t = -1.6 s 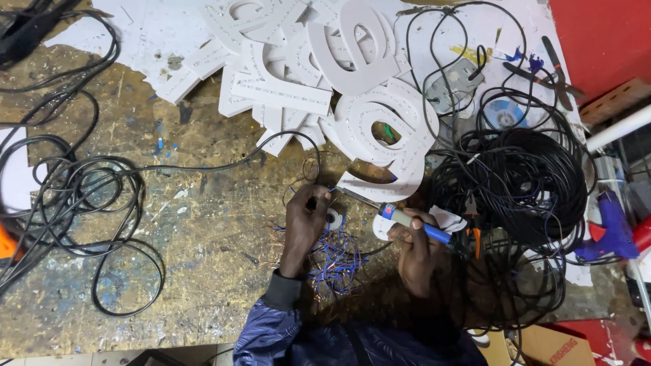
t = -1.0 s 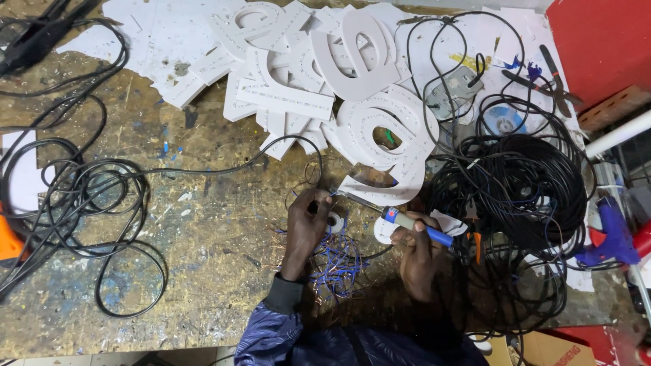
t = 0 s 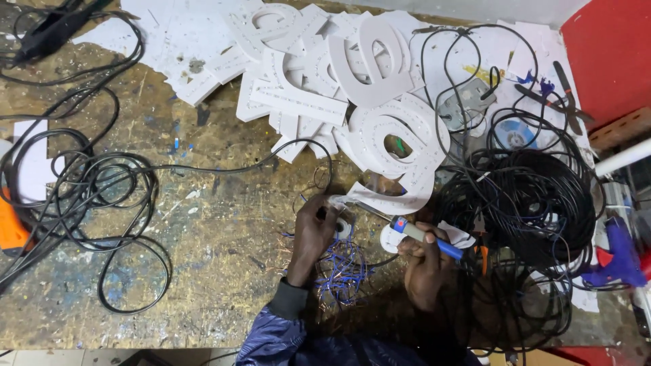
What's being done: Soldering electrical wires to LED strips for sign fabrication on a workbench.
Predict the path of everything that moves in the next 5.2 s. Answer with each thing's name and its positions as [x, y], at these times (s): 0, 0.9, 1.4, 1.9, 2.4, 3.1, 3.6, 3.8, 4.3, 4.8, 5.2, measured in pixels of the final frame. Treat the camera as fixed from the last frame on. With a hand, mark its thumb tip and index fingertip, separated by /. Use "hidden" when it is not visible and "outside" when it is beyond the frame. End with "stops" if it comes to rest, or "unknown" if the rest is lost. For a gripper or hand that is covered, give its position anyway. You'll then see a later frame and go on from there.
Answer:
blue and grey soldering iron: [415, 233] [421, 236] [412, 236] [401, 235] [403, 233] [411, 236] stops
short blue wire: [337, 204] [336, 212] [307, 206] [313, 215] [312, 208] [338, 207] [342, 204] stops
left hand: [337, 204]/[342, 194] [335, 221]/[337, 219] [331, 244]/[332, 237] [322, 234]/[324, 232] [325, 241]/[326, 240] [334, 209]/[333, 207] [338, 206]/[339, 204] stops
right hand: [430, 235]/[417, 227] [436, 239]/[424, 228] [428, 236]/[413, 227] [407, 251]/[398, 228] [409, 250]/[399, 230] [424, 248]/[418, 230] [422, 248]/[416, 235] stops

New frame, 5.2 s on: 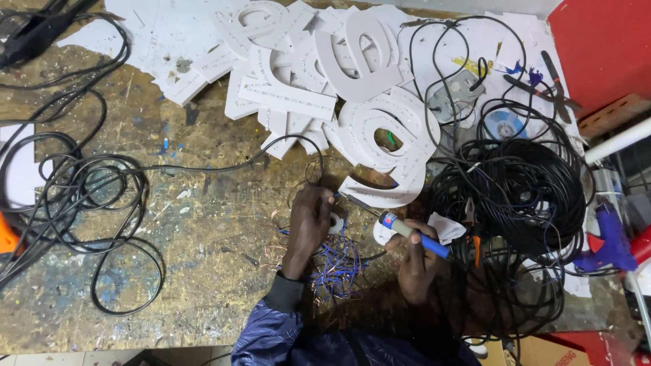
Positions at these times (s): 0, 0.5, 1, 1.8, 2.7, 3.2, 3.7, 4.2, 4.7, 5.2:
short blue wire: hidden hidden hidden hidden hidden hidden hidden [272, 174] [323, 194] [331, 198]
left hand: [332, 200]/[332, 198] [331, 201]/[331, 199] [332, 202]/[331, 200] [331, 202]/[330, 200] [317, 228]/[317, 225] [315, 168]/[316, 166] [308, 165]/[312, 174] [269, 169]/[268, 167] [320, 194]/[321, 191] [335, 201]/[336, 200]
right hand: [415, 237]/[408, 225] [415, 234]/[406, 223] [415, 237]/[408, 225] [419, 237]/[410, 224] [416, 238]/[406, 225] [426, 228]/[418, 214] [422, 225]/[412, 214] [425, 226]/[416, 217] [429, 231]/[420, 219] [422, 233]/[413, 222]

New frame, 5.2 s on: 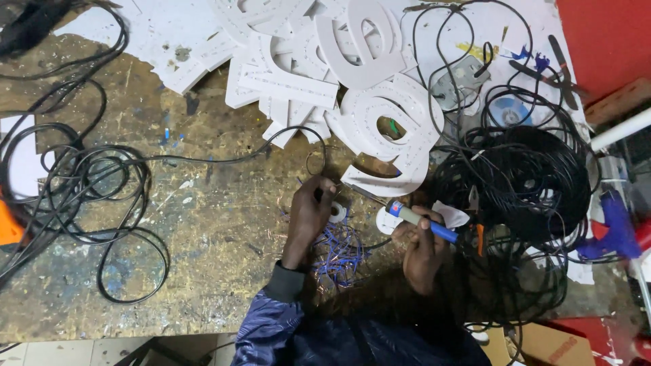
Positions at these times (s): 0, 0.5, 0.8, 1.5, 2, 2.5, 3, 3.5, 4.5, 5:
short blue wire: [335, 186] [335, 187] [338, 187] [338, 188] [338, 188] [338, 188] [338, 188] [339, 189] [339, 188] [307, 186]
left hand: [339, 189]/[339, 188] [336, 189]/[337, 189] [339, 189]/[340, 188] [337, 189]/[339, 189] [335, 189]/[337, 189] [338, 190]/[340, 191] [340, 190]/[343, 190] [339, 191]/[341, 192] [339, 189]/[340, 190] [341, 213]/[339, 211]

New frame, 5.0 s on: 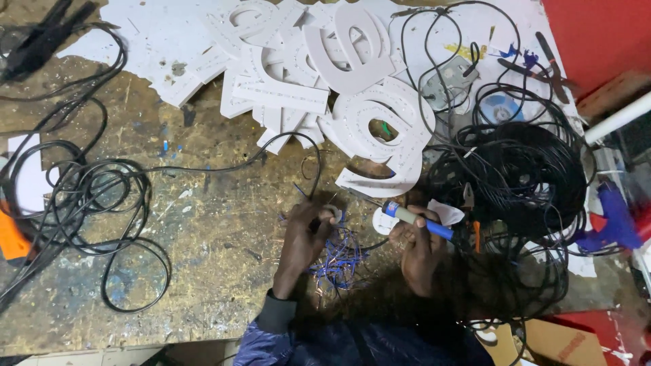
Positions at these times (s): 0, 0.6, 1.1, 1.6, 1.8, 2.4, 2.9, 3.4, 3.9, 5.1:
short blue wire: [302, 192] [305, 188] [307, 184] [333, 189] [333, 191] [335, 191] [336, 191] [337, 192] [337, 192] hidden
left hand: [336, 217]/[335, 215] [310, 193]/[294, 185] [308, 184]/[307, 181] [340, 192]/[336, 188] [339, 194]/[337, 191] [338, 196]/[336, 194] [342, 197]/[339, 193] [335, 198]/[335, 193] [341, 198]/[338, 195] [334, 233]/[331, 233]

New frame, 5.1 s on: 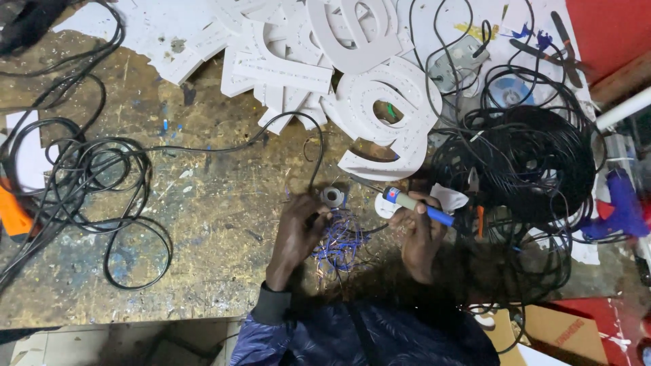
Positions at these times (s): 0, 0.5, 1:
left hand: [334, 214]/[331, 214] [335, 209]/[331, 211] [336, 215]/[318, 189]

